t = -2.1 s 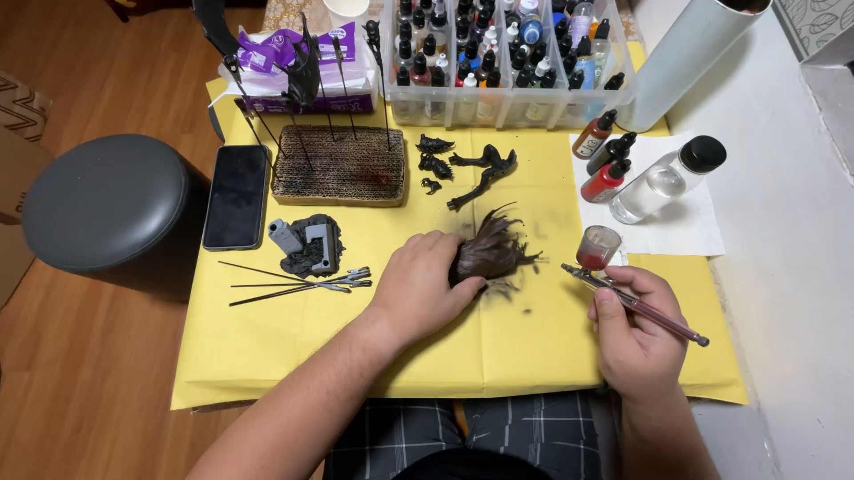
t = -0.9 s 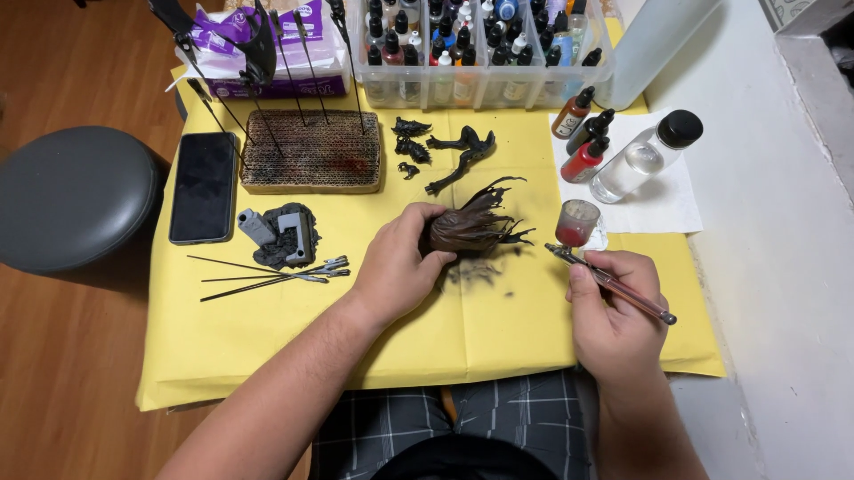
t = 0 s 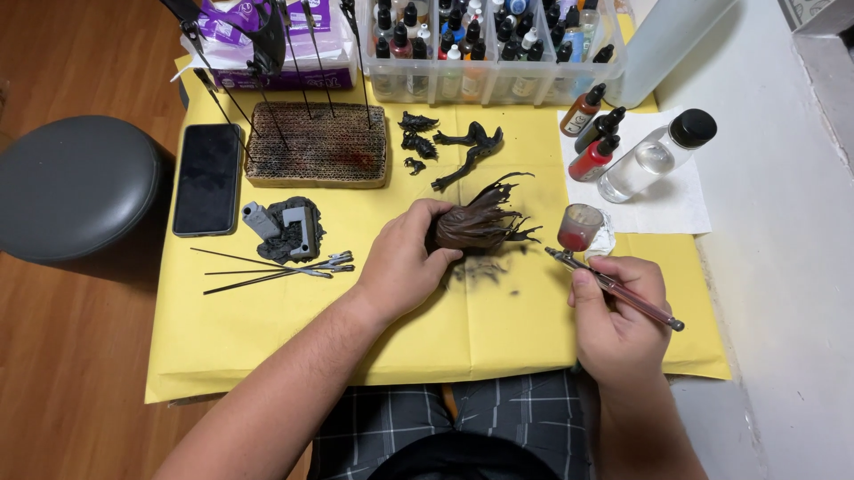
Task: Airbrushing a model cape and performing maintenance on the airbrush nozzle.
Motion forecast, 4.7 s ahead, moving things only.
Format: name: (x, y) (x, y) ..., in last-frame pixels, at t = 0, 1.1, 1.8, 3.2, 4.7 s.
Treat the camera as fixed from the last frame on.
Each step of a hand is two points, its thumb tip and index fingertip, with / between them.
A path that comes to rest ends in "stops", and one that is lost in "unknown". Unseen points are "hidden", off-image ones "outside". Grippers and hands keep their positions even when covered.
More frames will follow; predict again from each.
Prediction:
red-handled airbrush with paint cup: (607, 281) (620, 280) (624, 271) (625, 278) (575, 297)
left hand: (458, 253)/(447, 211) (460, 253)/(447, 210) (465, 256)/(456, 212) (466, 253)/(461, 221) (466, 249)/(450, 252)
right hand: (584, 268)/(594, 263) (599, 265)/(609, 262) (600, 255)/(609, 248) (601, 267)/(610, 252) (549, 288)/(565, 277)

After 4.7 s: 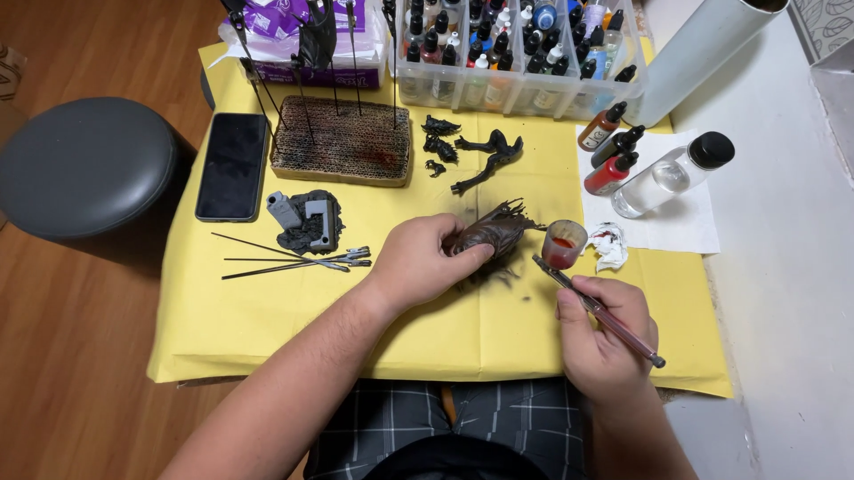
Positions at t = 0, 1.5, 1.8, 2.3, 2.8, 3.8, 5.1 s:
red-handled airbrush with paint cup: (591, 304) (642, 302) (613, 299) (587, 298) (594, 301) (631, 277) (627, 270)
left hand: (486, 251)/(469, 254) (469, 250)/(467, 201) (464, 254)/(469, 213) (465, 258)/(468, 216) (467, 260)/(470, 221) (478, 272)/(485, 229) (481, 270)/(483, 228)
right hand: (566, 294)/(583, 284) (617, 290)/(630, 272) (587, 289)/(597, 272) (562, 291)/(577, 282) (571, 291)/(584, 270) (604, 265)/(617, 255) (602, 253)/(617, 249)

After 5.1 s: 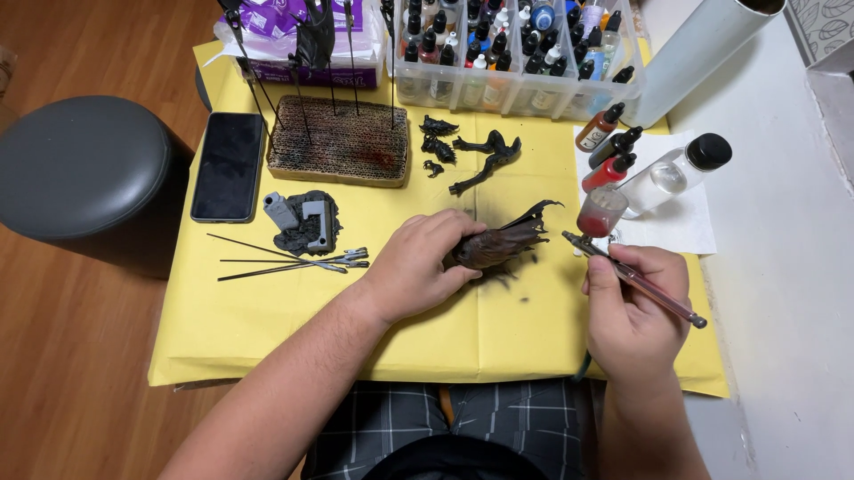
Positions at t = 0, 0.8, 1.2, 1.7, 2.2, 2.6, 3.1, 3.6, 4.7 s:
dark brown model cape: (498, 244) (497, 240) (493, 244) (494, 248) (496, 253) (499, 248) (500, 251) (488, 237) (480, 221)
red-handled airbrush with paint cup: (626, 272) (634, 275) (650, 268) (634, 264) (606, 271) (620, 287) (608, 289) (629, 300) (630, 309)
left hand: (479, 271)/(482, 229) (475, 268)/(481, 224) (474, 267)/(478, 223) (478, 273)/(484, 229) (478, 276)/(483, 234) (476, 276)/(482, 230) (479, 278)/(486, 234) (471, 260)/(473, 218) (454, 220)/(460, 213)
right hand: (601, 255)/(616, 251) (605, 257)/(620, 247) (625, 254)/(639, 239) (615, 247)/(626, 242) (587, 257)/(599, 251) (593, 267)/(610, 249) (582, 270)/(598, 262) (604, 290)/(619, 272) (608, 299)/(618, 281)

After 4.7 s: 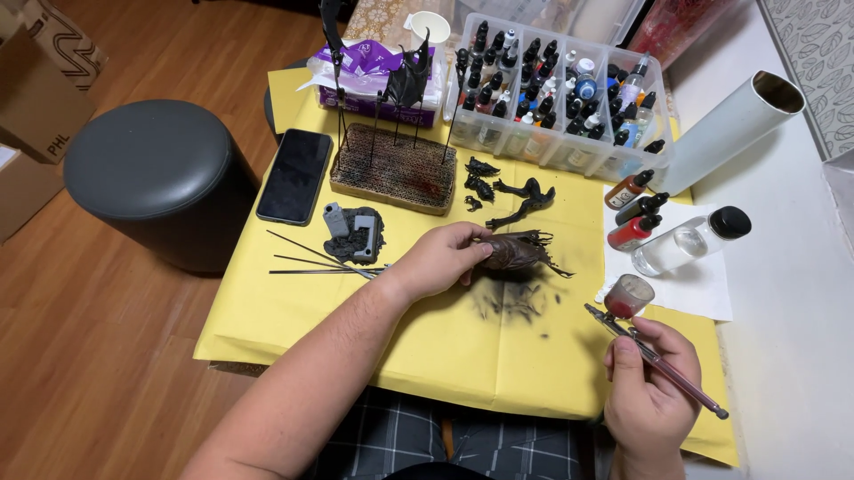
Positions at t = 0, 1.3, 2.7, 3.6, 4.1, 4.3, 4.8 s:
dark brown model cape: (512, 253) (524, 278) (527, 292) (533, 273) (526, 260) stops
red-handled airbrush with paint cup: (647, 352) (654, 360) (641, 361) (648, 361) (610, 350) (602, 350) (602, 350)
left hand: (489, 248)/(494, 244) (486, 290)/(507, 269) (498, 304)/(518, 258) (508, 267)/(497, 274) (514, 257)/(496, 261) stops
right hand: (627, 339)/(638, 324) (632, 347)/(644, 332) (620, 347)/(629, 331) (626, 347)/(638, 330) (588, 336)/(599, 322) (580, 337)/(594, 325) (580, 337)/(595, 330)

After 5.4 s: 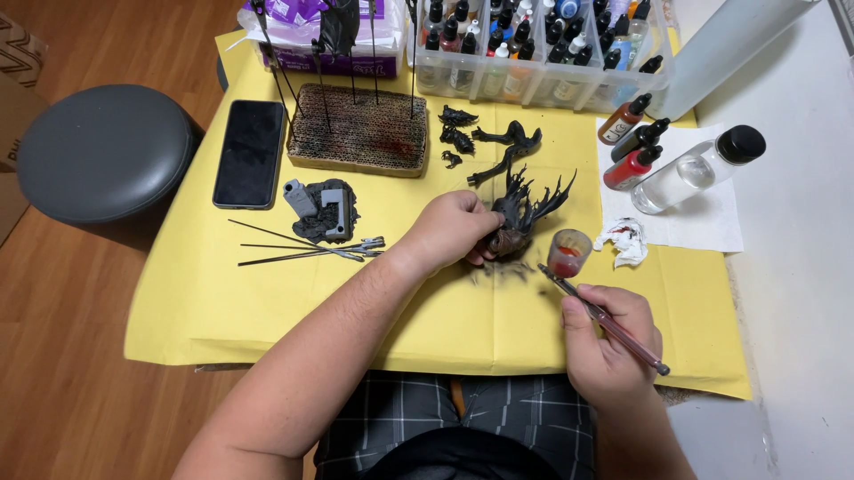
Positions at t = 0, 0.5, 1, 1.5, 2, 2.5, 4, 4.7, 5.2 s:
dark brown model cape: (514, 221) (514, 222) (516, 225) (513, 226) (507, 224) (506, 228) (503, 232) stops
red-handled airbrush with paint cup: (596, 312) (636, 295) (628, 287) (645, 300) (634, 301) (633, 297) (633, 297) (608, 304) (648, 295)
left hand: (501, 217)/(481, 224) (499, 220)/(482, 226) (494, 225)/(488, 235) (500, 231)/(479, 231) (496, 249)/(484, 210) (500, 251)/(487, 214) (487, 260)/(475, 221) stops
right hand: (570, 302)/(589, 291) (609, 284)/(623, 269) (605, 268)/(619, 263) (622, 289)/(634, 271) (614, 285)/(622, 271) (610, 279)/(626, 276) (613, 279)/(627, 274) (583, 288)/(599, 285) (628, 275)/(643, 264)

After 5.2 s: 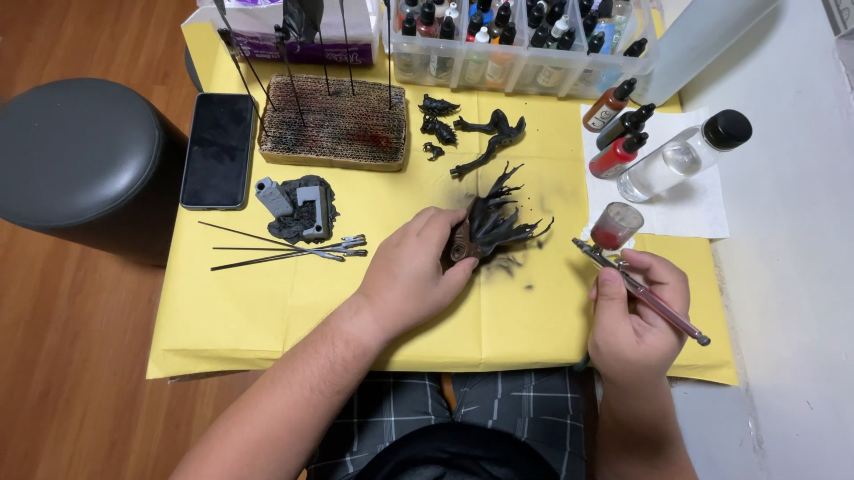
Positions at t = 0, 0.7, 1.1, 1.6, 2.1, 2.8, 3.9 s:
red-handled airbrush with paint cup: (632, 284) (584, 291) (598, 288) (615, 282) (606, 283) (619, 280) (567, 281)
left hand: (469, 260)/(463, 214) (468, 257)/(464, 226) (468, 256)/(464, 226) (469, 259)/(465, 231) (469, 258)/(464, 232) (466, 257)/(453, 222) (456, 262)/(458, 227)
right hand: (612, 264)/(627, 253) (562, 276)/(574, 269) (577, 272)/(589, 267) (592, 264)/(601, 252) (587, 266)/(600, 261) (595, 264)/(608, 257) (551, 269)/(549, 256)

